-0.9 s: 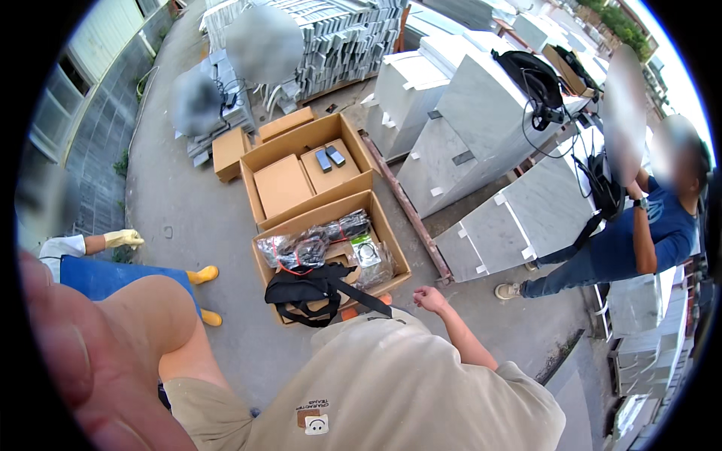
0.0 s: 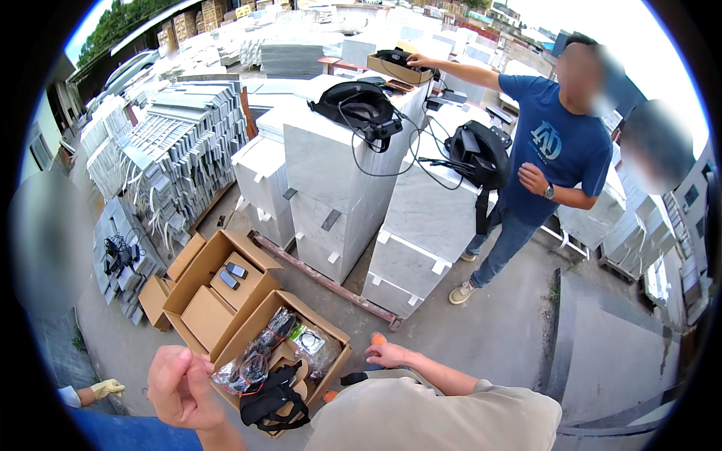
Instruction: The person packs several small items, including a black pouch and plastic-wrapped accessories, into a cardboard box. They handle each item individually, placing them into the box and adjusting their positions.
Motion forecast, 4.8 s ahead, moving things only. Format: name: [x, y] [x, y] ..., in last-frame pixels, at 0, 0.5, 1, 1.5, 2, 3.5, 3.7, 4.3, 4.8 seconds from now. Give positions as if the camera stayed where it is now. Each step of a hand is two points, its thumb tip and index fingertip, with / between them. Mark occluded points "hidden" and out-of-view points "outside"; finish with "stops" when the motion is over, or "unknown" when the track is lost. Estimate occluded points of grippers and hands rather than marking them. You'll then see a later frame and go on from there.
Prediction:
left hand: [202, 363]/[183, 348] [329, 377]/[327, 375] [324, 414]/[323, 412] [324, 413]/[322, 411] [337, 390]/[335, 386] [359, 366]/[355, 368] [369, 361]/[364, 363] [370, 367]/[361, 368] [373, 350]/[372, 351]
right hand: [369, 362]/[369, 354] [385, 339]/[386, 337] [377, 363]/[379, 358] [380, 372]/[383, 366] [421, 376]/[425, 380] [457, 324]/[457, 333] [456, 322]/[456, 331] [458, 317]/[459, 327] [464, 318]/[464, 324]

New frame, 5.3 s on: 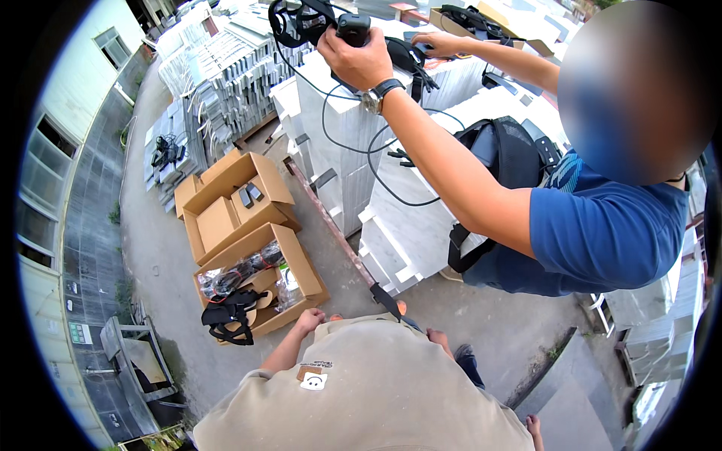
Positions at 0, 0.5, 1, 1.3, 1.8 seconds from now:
left hand: [323, 314]/[324, 315] [314, 311]/[316, 312] [312, 308]/[314, 310] [321, 250]/[325, 249] [311, 277]/[314, 278]
right hand: [427, 328]/[426, 334] [411, 340]/[410, 348] [406, 345]/[404, 353] [409, 336]/[408, 342] [399, 354]/[398, 361]

